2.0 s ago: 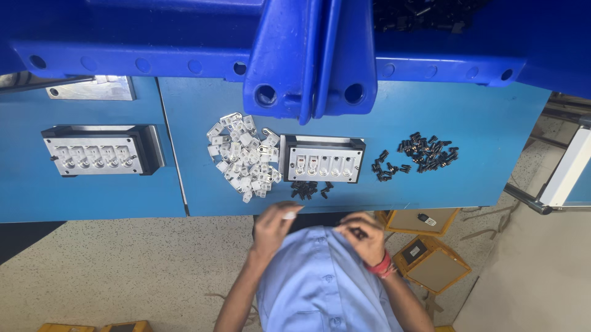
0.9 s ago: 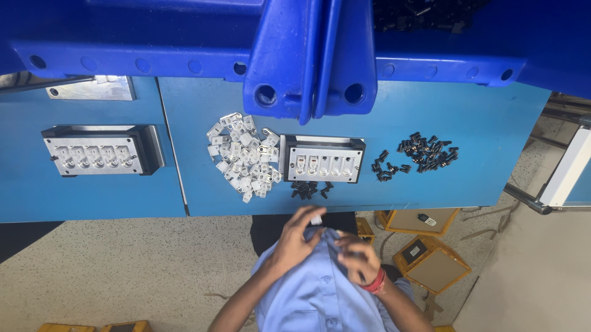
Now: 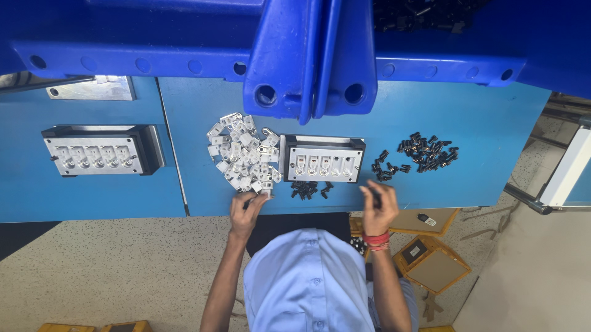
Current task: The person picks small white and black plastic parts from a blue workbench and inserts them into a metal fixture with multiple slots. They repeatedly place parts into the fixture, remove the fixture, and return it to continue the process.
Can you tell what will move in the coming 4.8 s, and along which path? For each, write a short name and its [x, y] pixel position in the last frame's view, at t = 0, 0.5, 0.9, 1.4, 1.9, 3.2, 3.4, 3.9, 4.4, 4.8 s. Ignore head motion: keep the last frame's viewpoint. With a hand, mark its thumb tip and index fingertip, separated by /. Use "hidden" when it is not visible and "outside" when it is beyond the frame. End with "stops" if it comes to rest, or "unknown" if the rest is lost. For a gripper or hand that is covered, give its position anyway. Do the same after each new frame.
thin black hand tool: [376, 198] [384, 196] [349, 246] [351, 227] [361, 263] [352, 171] [351, 171] [392, 181] [384, 192] [343, 229]
small white plastic housing: hidden [273, 199] [318, 216] [325, 226] [325, 218] [338, 165] stops
small white plastic housing: hidden [263, 210] hidden hidden hidden [301, 245] [302, 242] [290, 235] [315, 225] [326, 226]
left hand: [268, 201]/[263, 196] [280, 198]/[271, 194] [320, 222]/[320, 211] [322, 234]/[334, 216] [327, 230]/[338, 216] [306, 251]/[308, 240] [308, 248]/[307, 239] [297, 239]/[292, 231] [319, 228]/[321, 214] [323, 234]/[329, 218]
right hand: [363, 187]/[370, 180] [368, 188]/[376, 185] [328, 238]/[332, 233] [332, 223]/[339, 219] [349, 258]/[344, 248] [336, 173]/[345, 156] [333, 173]/[347, 155] [377, 171]/[383, 163] [367, 186]/[375, 184] [324, 233]/[335, 225]

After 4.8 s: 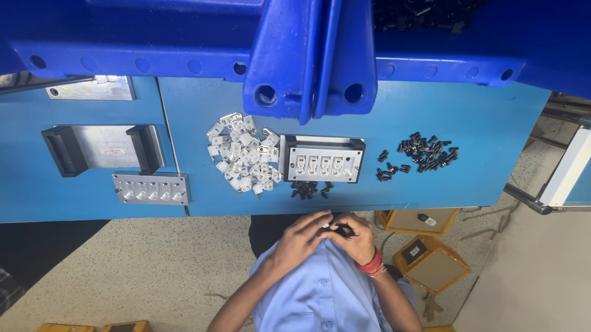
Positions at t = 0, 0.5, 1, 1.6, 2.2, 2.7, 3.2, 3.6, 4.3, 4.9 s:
five-slot metal fixture plate: [324, 164] [324, 164] [324, 164] [324, 164] [324, 164] [324, 164] [324, 164] [324, 164] [273, 194] [170, 212]
thin black hand tool: [343, 230] [351, 230] [348, 236] [344, 235] [339, 239] [336, 242] [351, 234] [365, 171] [308, 198] hidden
small white plastic housing: [326, 227] [329, 230] hidden hidden [333, 237] [316, 227] [337, 230] [351, 166] hidden hidden
left hand: [322, 235]/[329, 219] [328, 236]/[335, 219] [323, 236]/[333, 222] [316, 236]/[328, 220] [326, 239]/[335, 230] [322, 233]/[326, 219] [337, 265]/[334, 212] [314, 184]/[312, 171] [267, 207]/[267, 195] [168, 226]/[168, 212]
right hand: [324, 233]/[334, 226] [328, 236]/[339, 225] [330, 238]/[340, 228] [328, 237]/[335, 227] [334, 239]/[338, 231] [335, 260]/[333, 251] [331, 238]/[342, 218] [343, 178]/[361, 156] [289, 214]/[300, 189] [193, 235]/[194, 206]

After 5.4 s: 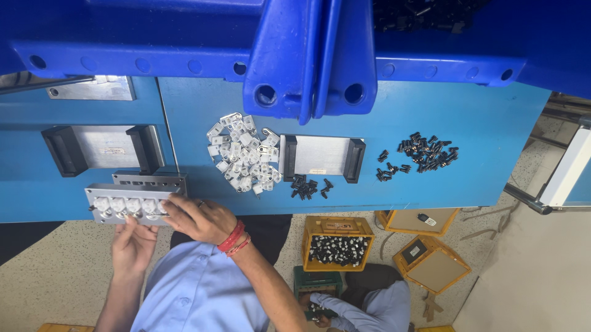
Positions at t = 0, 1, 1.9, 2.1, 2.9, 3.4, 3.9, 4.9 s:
five-slot metal fixture plate: [133, 204] [94, 154] stops
five-slot metal fixture plate: [151, 183] [154, 189] [326, 162] stops
thin black hand tool: hidden [259, 205] [397, 172] [396, 163] [349, 233] [348, 237] [346, 241] [386, 191]
small white plastic housing: hidden hidden hidden hidden [331, 220] [332, 210] [305, 190] [301, 164]
left hand: [129, 217]/[135, 202] [181, 211]/[162, 171] [344, 188]/[336, 144] [267, 150]/[242, 136] [326, 225]/[335, 209] [333, 215]/[338, 200] [307, 200]/[308, 180] [271, 194]/[263, 191]
right hand: [169, 218]/[167, 202] [258, 208]/[262, 200] [378, 168]/[395, 160] [379, 161]/[393, 153] [337, 230]/[340, 222] [362, 244]/[361, 240] [341, 252]/[344, 250] [368, 181]/[374, 181]

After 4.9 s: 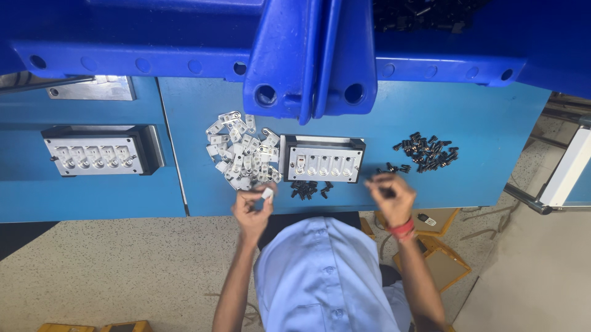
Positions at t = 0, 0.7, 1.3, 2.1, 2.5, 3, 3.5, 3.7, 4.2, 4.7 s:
thin black hand tool: [386, 192] [345, 213] [353, 248] [379, 206] [390, 189] [368, 202] [345, 215] [366, 266] [356, 250] [381, 218]
small white plastic housing: [267, 193] [322, 218] [319, 215] [313, 166] stops
small white plastic housing: hidden hidden hidden hidden [258, 189] [285, 201] [320, 217] [325, 214] [322, 215] [325, 164]
left hand: [271, 195]/[263, 192] [324, 222]/[329, 209] [318, 221]/[326, 206] [288, 189]/[276, 176] [266, 194]/[260, 188] [285, 208]/[282, 195] [322, 222]/[326, 208] [326, 219]/[331, 203] [322, 221]/[330, 208] [331, 175]/[323, 155]
right hand: [368, 181]/[374, 182] [344, 215]/[342, 209] [335, 244]/[333, 235] [397, 203]/[395, 197] [376, 184]/[385, 176] [328, 222]/[329, 215] [343, 216]/[341, 210] [346, 251]/[346, 247] [337, 242]/[336, 235] [381, 226]/[385, 221]

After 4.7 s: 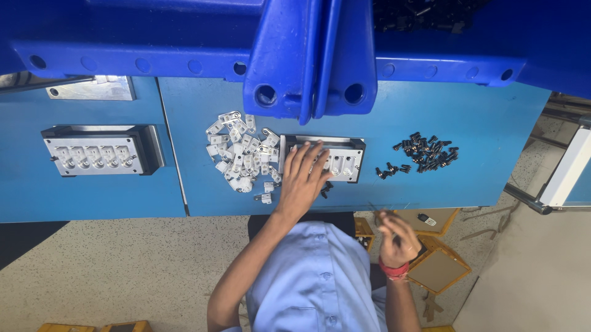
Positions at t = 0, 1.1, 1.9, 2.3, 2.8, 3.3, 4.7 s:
thin black hand tool: [380, 217] [340, 241] [371, 264] [358, 259] [386, 218] [389, 188] [366, 258]
small white plastic housing: [269, 186] [304, 213] [330, 215] [328, 215] [336, 166] stops
small white plastic housing: [265, 198] [265, 198] [265, 198] [265, 198] [265, 198] [262, 197] [331, 217]
left hand: [330, 174]/[323, 154] [300, 217]/[304, 208] [335, 219]/[338, 209] [326, 221]/[334, 206] [337, 185]/[332, 161] [268, 210]/[271, 197] [332, 223]/[338, 208]
right hand: [381, 225]/[384, 220] [320, 237]/[326, 231] [351, 253]/[354, 249] [339, 250]/[342, 244] [390, 221]/[393, 216] [379, 183]/[385, 176] [354, 244]/[351, 241]

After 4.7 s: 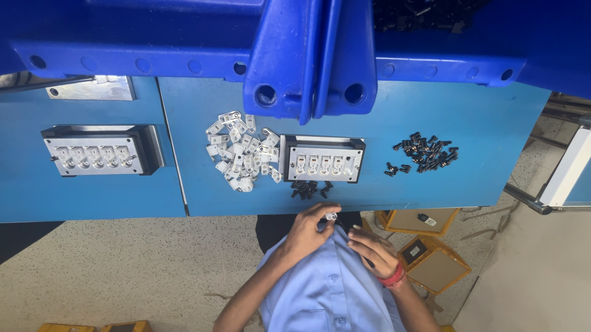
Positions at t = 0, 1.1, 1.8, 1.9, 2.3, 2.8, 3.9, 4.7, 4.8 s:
five-slot metal fixture plate: [324, 164] [325, 164] [20, 179] [22, 158] stops
thin black hand tool: [366, 258] [365, 172] [368, 211] [361, 211] [367, 210] [391, 175] [400, 106] [408, 121] [396, 133]
small white plastic housing: [331, 217] [351, 165] hidden hidden hidden hidden hidden hidden hidden
bunch of small black plastic parts: [309, 189] [309, 189] [309, 189] [309, 189] [309, 189] hidden [321, 185] [318, 200] [317, 201]
left hand: [332, 223]/[338, 208] [317, 177]/[317, 172] outside/[5, 165] [2, 168]/[11, 156] [117, 195]/[102, 183] [336, 204]/[338, 180] [342, 194]/[351, 183] [297, 186]/[313, 194] [300, 185]/[315, 193]
right hand: [354, 244]/[351, 241] [348, 174]/[357, 152] [352, 203]/[358, 191] [347, 203]/[352, 192] [362, 207]/[359, 198] [384, 169]/[381, 158] [402, 110]/[401, 98] [395, 123]/[395, 114] [382, 139]/[384, 126]

